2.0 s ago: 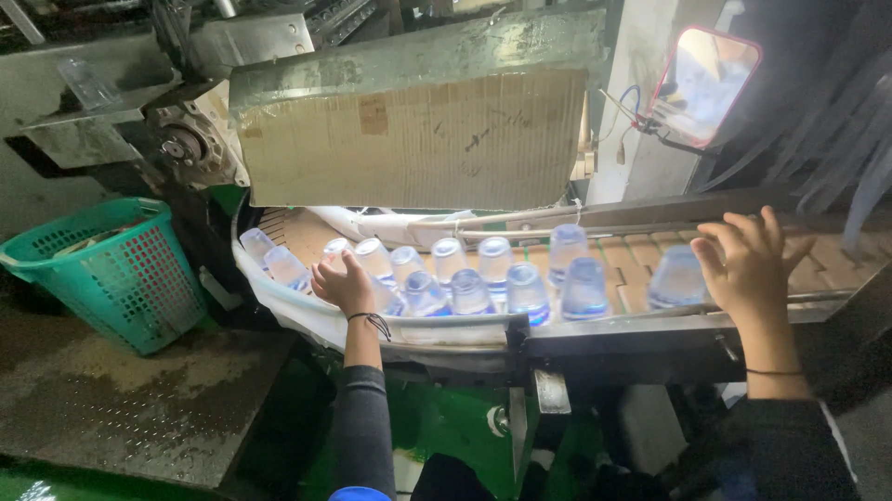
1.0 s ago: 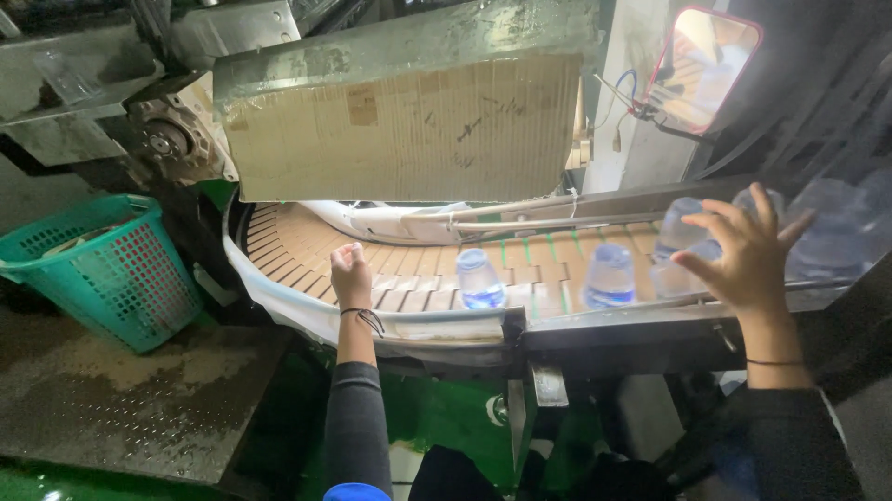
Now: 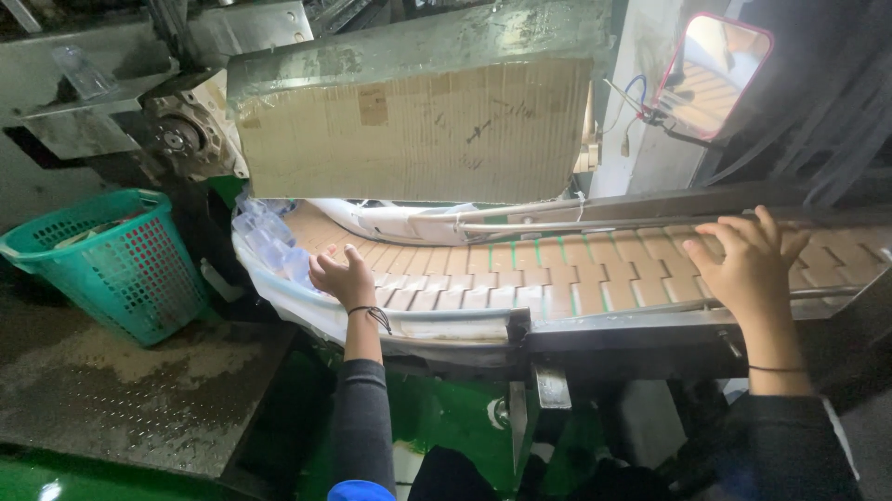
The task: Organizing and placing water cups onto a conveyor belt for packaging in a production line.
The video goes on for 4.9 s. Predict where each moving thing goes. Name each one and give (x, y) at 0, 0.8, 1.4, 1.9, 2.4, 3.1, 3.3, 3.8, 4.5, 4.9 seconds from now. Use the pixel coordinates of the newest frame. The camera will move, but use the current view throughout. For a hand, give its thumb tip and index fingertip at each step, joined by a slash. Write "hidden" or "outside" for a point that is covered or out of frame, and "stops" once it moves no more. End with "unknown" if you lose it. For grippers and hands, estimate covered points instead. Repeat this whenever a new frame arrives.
right hand: (688, 246)/(701, 235) (690, 242)/(698, 239) (732, 220)/(713, 239) (713, 225)/(716, 233) (661, 274)/(681, 233) (686, 251)/(698, 238) (684, 253)/(698, 240) (688, 246)/(698, 241) (733, 222)/(732, 223) (560, 269)/(558, 255)

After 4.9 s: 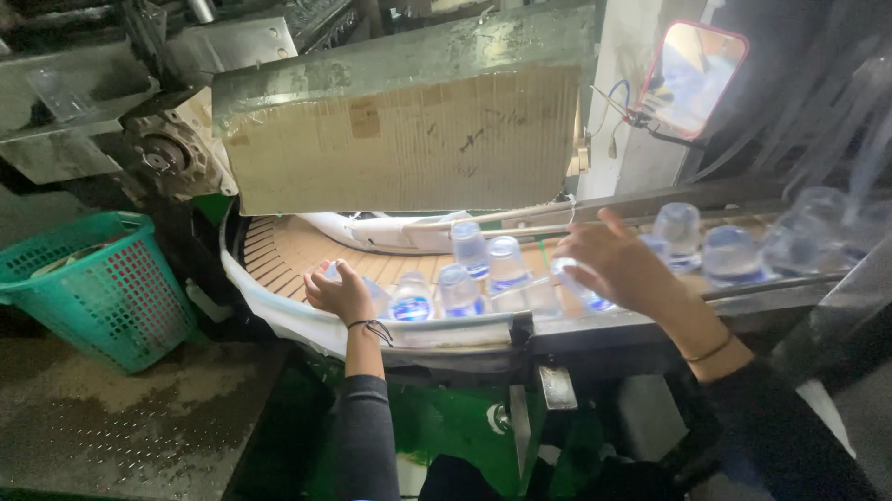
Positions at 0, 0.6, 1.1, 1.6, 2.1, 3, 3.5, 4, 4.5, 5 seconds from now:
clear plastic water cup: (530, 296) (759, 211) (692, 271) (621, 251) (811, 209) hidden hidden hidden hidden hidden
right hand: (559, 270)/(556, 257) (740, 221)/(781, 191) (724, 246)/(676, 246) (643, 240)/(640, 230) (695, 224)/(694, 223) (716, 218)/(709, 222) (723, 205)/(727, 214) (668, 248)/(693, 225) (696, 221)/(703, 232) (689, 229)/(699, 238)

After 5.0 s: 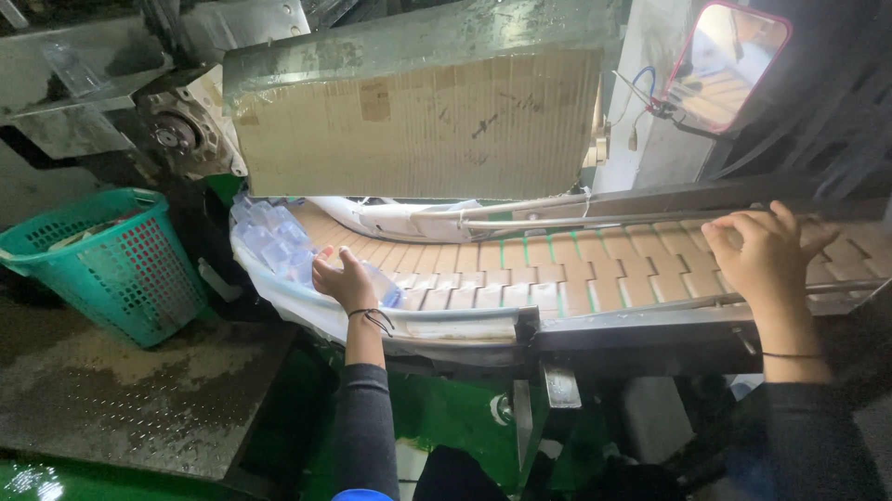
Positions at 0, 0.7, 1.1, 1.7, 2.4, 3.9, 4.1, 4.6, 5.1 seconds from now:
left hand: (342, 253)/(335, 251) (340, 254)/(334, 254) (341, 253)/(334, 252) (353, 248)/(345, 249) (353, 249)/(345, 249) (414, 271)/(395, 260) (466, 278)/(454, 255) (313, 266)/(297, 267) (464, 257)/(454, 244)
right hand: (709, 227)/(720, 236) (675, 263)/(671, 230) (672, 270)/(687, 224) (667, 263)/(688, 228) (698, 234)/(709, 217) (691, 234)/(701, 223) (693, 242)/(700, 226) (702, 232)/(709, 222) (679, 265)/(697, 225)

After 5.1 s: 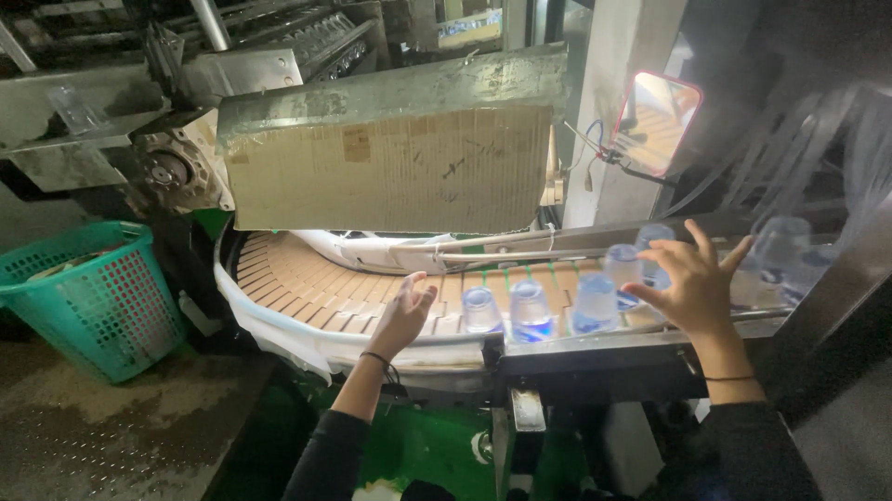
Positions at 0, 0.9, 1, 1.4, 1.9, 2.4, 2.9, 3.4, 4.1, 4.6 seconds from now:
left hand: (433, 286)/(427, 275) (267, 317)/(250, 315) (268, 319)/(257, 310) (367, 292)/(357, 282) (301, 286)/(290, 284) (324, 276)/(317, 276) (328, 274)/(317, 274) (328, 276)/(327, 277) (335, 282)/(336, 279) (352, 289)/(330, 280)
right hand: (626, 293)/(643, 257) (648, 258)/(657, 255) (647, 259)/(657, 257) (649, 259)/(656, 256) (621, 299)/(623, 267) (638, 266)/(653, 250) (641, 272)/(656, 254) (619, 290)/(638, 258) (644, 269)/(652, 256) (640, 268)/(648, 256)

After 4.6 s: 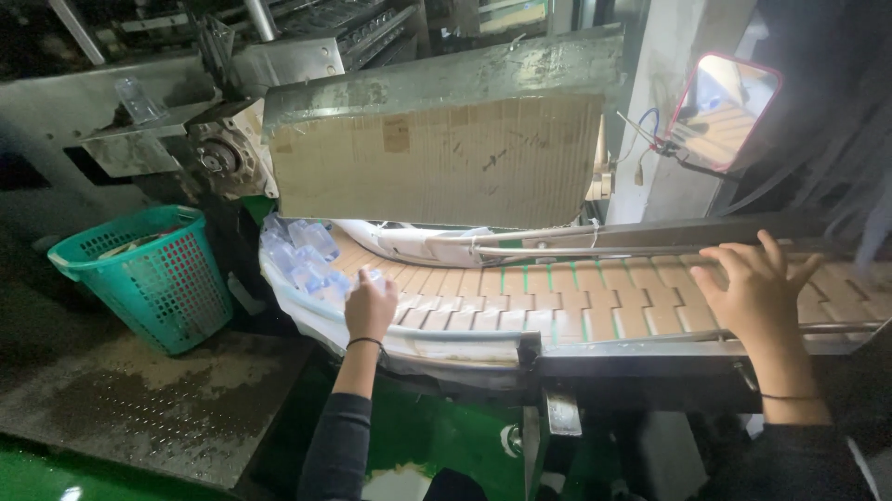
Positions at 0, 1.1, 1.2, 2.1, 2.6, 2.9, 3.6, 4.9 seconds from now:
left hand: (389, 279)/(367, 269) (427, 279)/(433, 282) (409, 273)/(413, 268) (500, 295)/(499, 290) (338, 285)/(329, 279) (298, 288)/(291, 284) (429, 272)/(425, 263) (424, 263)/(424, 264)
right hand: (695, 272)/(705, 259) (721, 256)/(718, 262) (721, 254)/(719, 260) (668, 302)/(684, 261) (711, 262)/(716, 263) (709, 265)/(715, 263) (711, 262)/(713, 267) (680, 289)/(697, 265)

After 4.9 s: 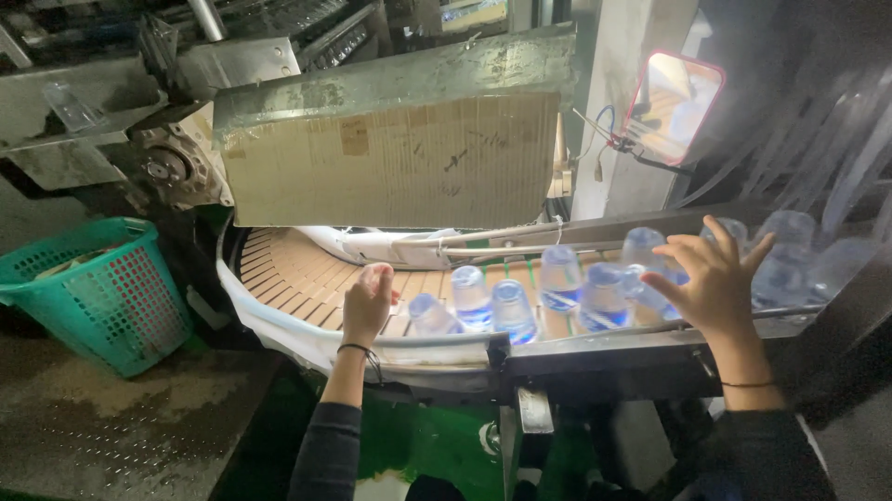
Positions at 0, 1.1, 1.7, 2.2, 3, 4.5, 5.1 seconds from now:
left hand: (389, 268)/(390, 269) (348, 274)/(342, 274) (330, 269)/(322, 275) (324, 270)/(319, 276) (343, 274)/(328, 274) (332, 277)/(321, 277) (331, 279)/(322, 278)
right hand: (642, 281)/(657, 257) (659, 271)/(665, 265) (656, 275)/(661, 270) (661, 264)/(658, 257) (698, 239)/(696, 250) (652, 280)/(661, 265) (649, 278)/(657, 272)

